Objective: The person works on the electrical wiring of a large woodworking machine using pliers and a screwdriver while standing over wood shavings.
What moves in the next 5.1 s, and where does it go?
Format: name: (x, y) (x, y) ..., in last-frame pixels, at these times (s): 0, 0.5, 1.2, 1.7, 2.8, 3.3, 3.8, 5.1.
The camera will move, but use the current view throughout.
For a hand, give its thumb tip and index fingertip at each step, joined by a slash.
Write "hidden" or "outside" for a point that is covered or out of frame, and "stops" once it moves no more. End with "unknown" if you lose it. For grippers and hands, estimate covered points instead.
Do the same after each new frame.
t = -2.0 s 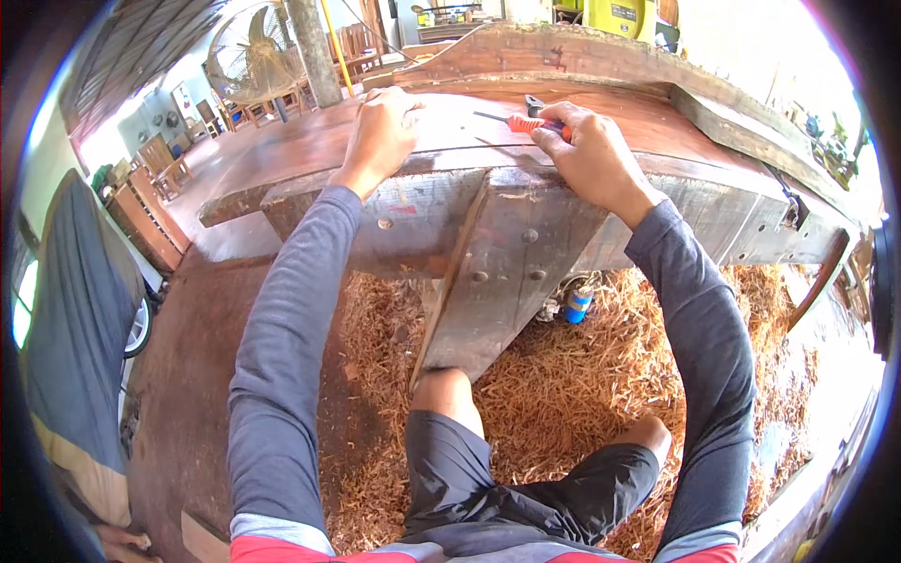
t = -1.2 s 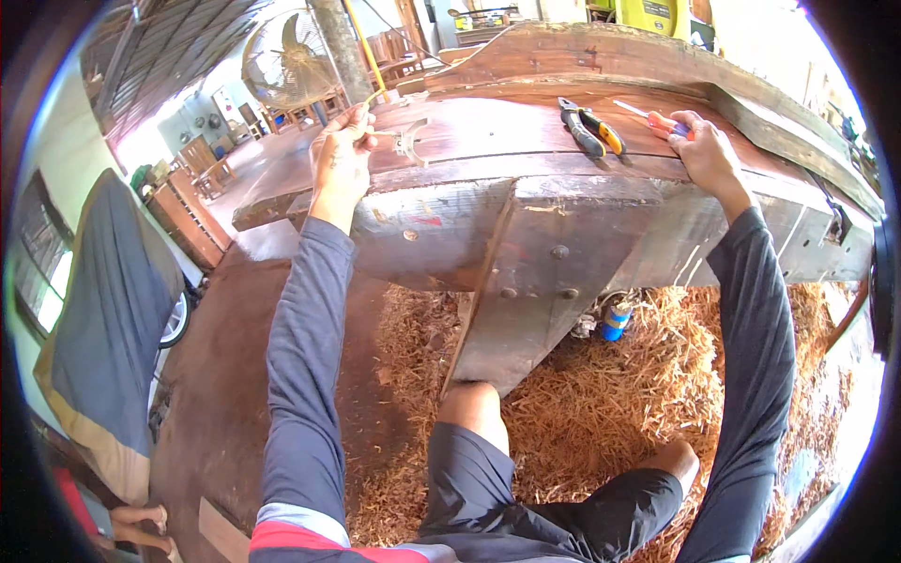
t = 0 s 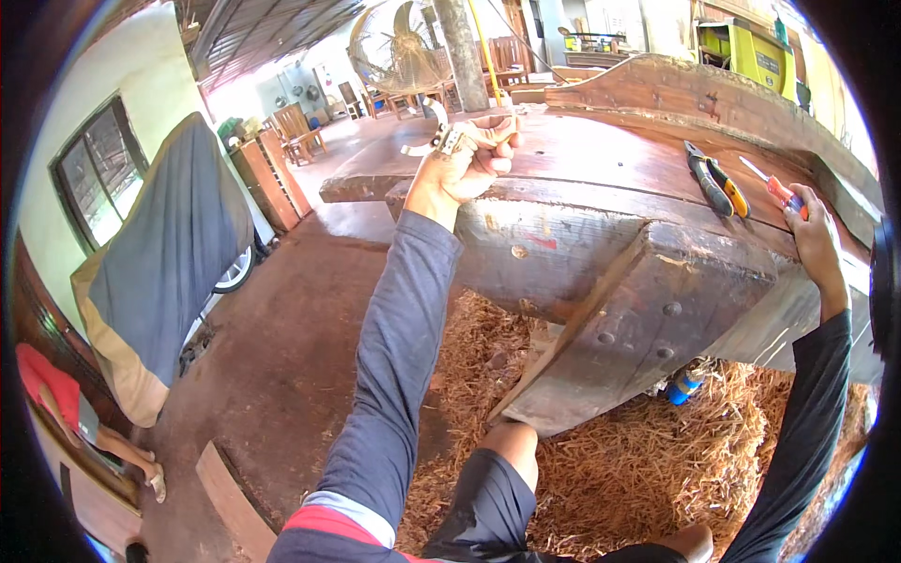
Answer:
orange and blue handled screwdriver: (777, 189) (779, 190) (778, 187) (777, 179) hidden hidden (670, 429) (668, 403)
curved metal switch part with yellow wire: (449, 139) (453, 137) (465, 148) (453, 148) (419, 117) (422, 111) (407, 109) (423, 119)
left hand: (506, 123)/(517, 122) (515, 128)/(530, 132) (527, 138)/(532, 140) (503, 145)/(515, 130) (467, 109)/(482, 110) (472, 107)/(488, 104) (458, 103)/(469, 99) (480, 109)/(494, 110)
right hand: (793, 207)/(795, 186) (794, 207)/(798, 187) (793, 204)/(796, 186) (786, 189)/(785, 176) (781, 200)/(780, 196) (866, 283)/(874, 256) (664, 459)/(682, 441) (664, 423)/(678, 412)

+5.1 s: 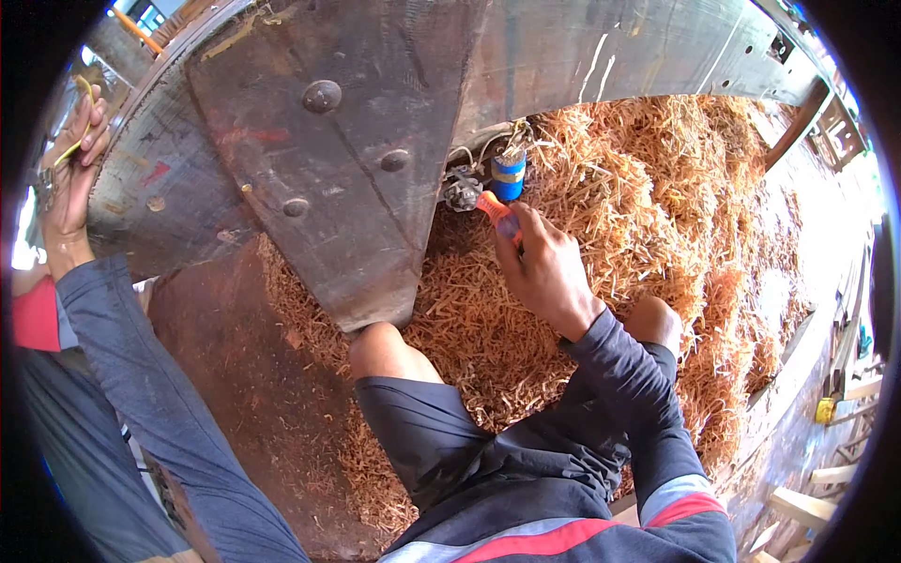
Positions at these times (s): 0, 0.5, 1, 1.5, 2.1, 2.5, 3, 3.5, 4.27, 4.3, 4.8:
curved metal switch part with yellow wire: (49, 176) (47, 183) (46, 183) (48, 184) (49, 174) (47, 178) (49, 177) (64, 152) (78, 122) stops

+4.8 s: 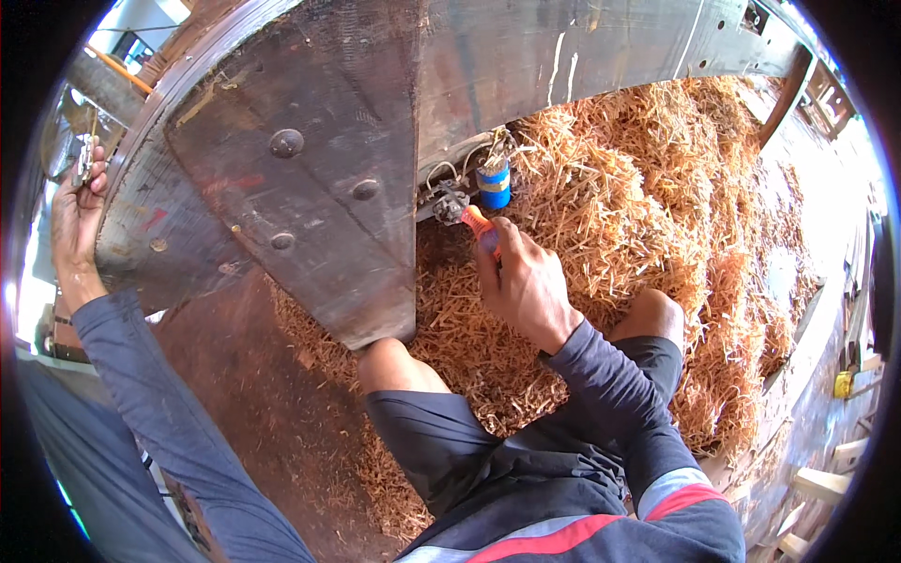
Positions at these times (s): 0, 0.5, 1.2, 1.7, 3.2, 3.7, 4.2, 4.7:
orange and blue handled screwdriver: (476, 221) (502, 253) (489, 237) (498, 230) (486, 233) stops
right hand: (486, 251)/(498, 230) (511, 288)/(524, 267) (497, 262)/(509, 249) (523, 242)/(512, 246) (515, 239)/(483, 253) (503, 245)/(486, 262) (496, 259)/(505, 254) (495, 255)/(509, 242)

